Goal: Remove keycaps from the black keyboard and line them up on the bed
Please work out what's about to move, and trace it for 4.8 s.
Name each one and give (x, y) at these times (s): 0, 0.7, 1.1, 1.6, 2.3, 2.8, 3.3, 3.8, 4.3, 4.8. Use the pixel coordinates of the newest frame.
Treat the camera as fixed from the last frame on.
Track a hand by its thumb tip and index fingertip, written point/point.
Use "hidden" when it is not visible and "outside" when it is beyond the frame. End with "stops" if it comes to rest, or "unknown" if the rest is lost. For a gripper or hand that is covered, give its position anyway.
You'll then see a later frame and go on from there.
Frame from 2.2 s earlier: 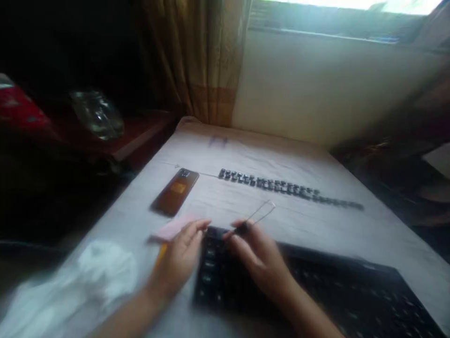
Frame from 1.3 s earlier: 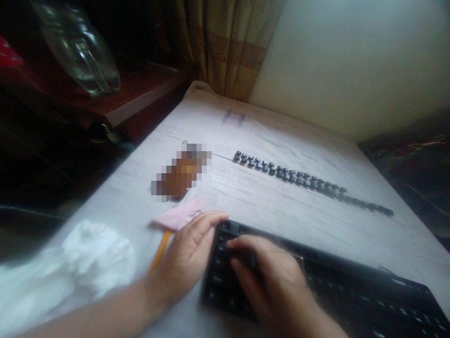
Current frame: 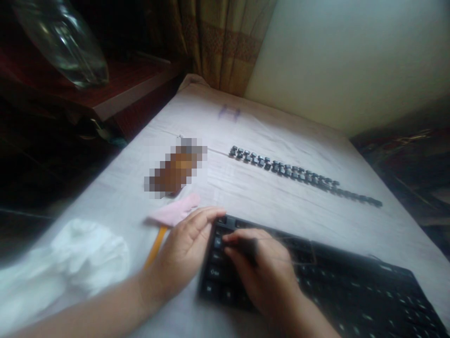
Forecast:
wire keycap puller with black handle: (249, 246) (266, 228) (272, 235) (269, 243) (245, 237) (250, 166) (240, 165) (239, 165) (242, 164) (298, 177)
wide black keycap: (218, 242) (225, 233) (228, 222) (224, 225) (221, 224) (236, 162) (227, 160) (228, 160) (229, 160) (233, 161)
right hand: (233, 242)/(228, 241) (242, 233)/(237, 231) (248, 231)/(244, 229) (260, 235)/(252, 249) (230, 238)/(224, 224) (241, 167)/(238, 162) (231, 164)/(229, 158) (232, 164)/(230, 158) (233, 163)/(231, 157) (307, 150)/(270, 175)

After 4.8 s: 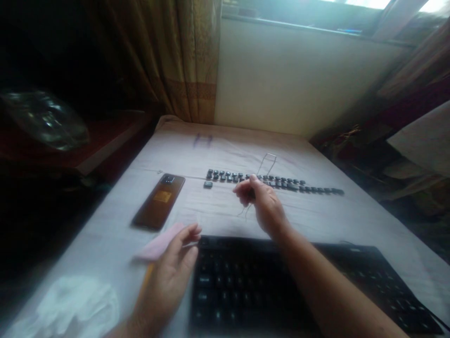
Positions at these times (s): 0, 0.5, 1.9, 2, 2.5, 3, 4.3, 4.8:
wire keycap puller with black handle: (252, 192) (251, 224) (226, 257) (225, 258) (245, 235) (240, 245) (241, 256) (242, 282)
small black keycap: hidden hidden hidden hidden (219, 261) (216, 257) (212, 254) (212, 257)
left hand: (192, 247)/(195, 228) (192, 246)/(195, 227) (195, 250)/(200, 229) (196, 255)/(203, 232) (197, 256)/(209, 235) (213, 273)/(216, 254) (204, 263)/(212, 247) (204, 261)/(208, 252)
right hand: (251, 172)/(235, 195) (237, 230)/(235, 229) (216, 261)/(214, 268) (217, 262)/(215, 267) (230, 243)/(225, 252) (228, 251)/(219, 257) (228, 253)/(219, 252) (217, 262)/(213, 255)

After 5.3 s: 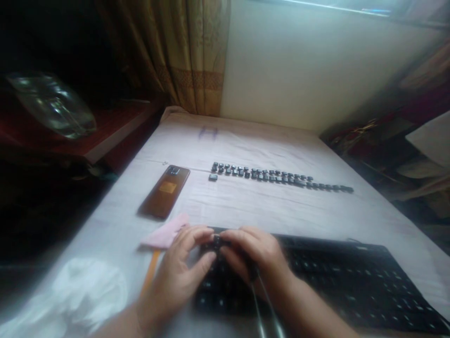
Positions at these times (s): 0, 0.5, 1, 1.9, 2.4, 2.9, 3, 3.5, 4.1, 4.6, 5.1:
wire keycap puller with black handle: (249, 266) (245, 186) (233, 181) (264, 181) (232, 187) (234, 185) (237, 183) (283, 191) (270, 204) (267, 215) (249, 233)
small black keycap: (217, 241) (229, 182) (221, 179) stops
left hand: (208, 252)/(211, 237) (203, 251)/(209, 234) (203, 250)/(211, 236) (204, 249)/(211, 236) (202, 249)/(211, 238) (202, 249)/(211, 238) (201, 250)/(211, 238) (202, 245)/(211, 233) stops
right hand: (226, 245)/(221, 240) (234, 185)/(230, 182) (225, 182)/(223, 177) (246, 185)/(245, 180) (226, 187)/(219, 178) (226, 184)/(221, 177) (229, 183)/(223, 176) (262, 196)/(260, 196) (245, 218)/(253, 232) (246, 225)/(243, 224) (234, 250)/(236, 253)

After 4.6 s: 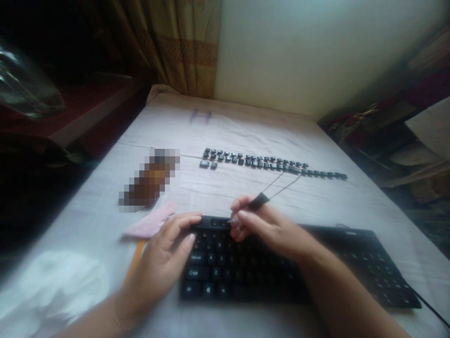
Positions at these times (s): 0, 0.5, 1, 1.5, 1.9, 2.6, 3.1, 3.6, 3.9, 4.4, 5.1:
wire keycap puller with black handle: (258, 202) (238, 221) (233, 231) (237, 250) (238, 250) (255, 239) (244, 261) (248, 260) (249, 268) (236, 270) (238, 173)
small black keycap: hidden hidden hidden hidden hidden (217, 243) (212, 252) (211, 248) (211, 250) (207, 246) (225, 167)
left hand: (189, 234)/(200, 220) (190, 234)/(199, 220) (191, 236)/(200, 221) (190, 236)/(202, 222) (189, 235)/(203, 223) (203, 255)/(209, 233) (206, 259)/(211, 248) (200, 253)/(208, 248) (201, 252)/(210, 247) (202, 250)/(203, 244) (196, 246)/(203, 237)
right hand: (234, 213)/(232, 212) (222, 239)/(224, 242) (220, 241)/(215, 245) (222, 245)/(217, 250) (224, 246)/(219, 251) (235, 238)/(228, 244) (221, 256)/(213, 260) (222, 251)/(213, 252) (226, 252)/(216, 258) (214, 252)/(211, 242) (230, 170)/(227, 167)

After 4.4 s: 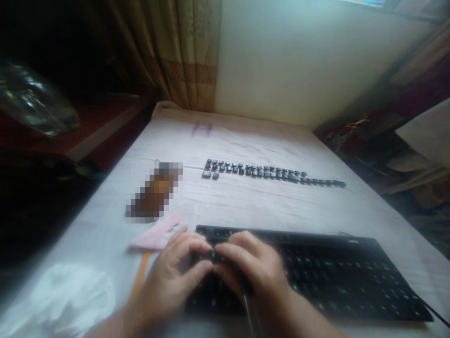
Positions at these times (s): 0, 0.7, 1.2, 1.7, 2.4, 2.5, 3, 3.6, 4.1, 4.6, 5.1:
wire keycap puller with black handle: (242, 281) (240, 183) (233, 182) (236, 181) (285, 196) (287, 204) (259, 230) (247, 240) (243, 250) (249, 247) (258, 247)
small black keycap: (213, 256) (228, 178) (222, 177) stops
left hand: (207, 261)/(208, 255) (202, 257)/(208, 247) (201, 256)/(208, 248) (199, 257)/(208, 248) (200, 254)/(209, 249) (199, 253)/(211, 249) (199, 250)/(211, 246) (200, 251)/(211, 245) (200, 252)/(211, 247) (202, 258)/(217, 247) (213, 272)/(218, 250)
right hand: (220, 262)/(216, 253) (232, 181)/(229, 178) (227, 180)/(224, 177) (229, 180)/(226, 174) (272, 198)/(261, 199) (270, 206)/(258, 205) (244, 246)/(246, 243) (236, 250)/(232, 252) (233, 254)/(230, 260) (238, 250)/(234, 258) (241, 250)/(236, 258)

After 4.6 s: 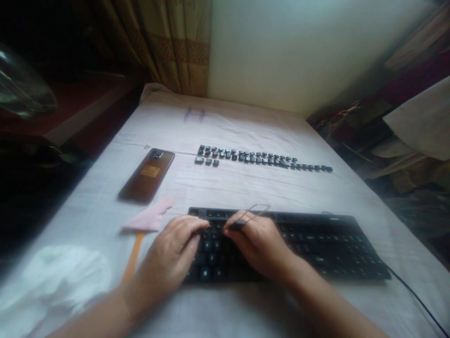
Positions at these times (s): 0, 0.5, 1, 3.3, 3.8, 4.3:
wire keycap puller with black handle: (238, 224) (245, 222) (232, 240) (232, 165) (252, 157) (283, 194)
small black keycap: hidden (219, 234) (206, 241) (221, 164) stops
left hand: (194, 237)/(207, 226) (204, 248)/(209, 228) (201, 245)/(207, 240) unknown
right hand: (228, 228)/(224, 234) (230, 226)/(225, 233) (217, 240)/(209, 247) (224, 167)/(222, 161) (242, 153)/(236, 162) (283, 176)/(262, 202)

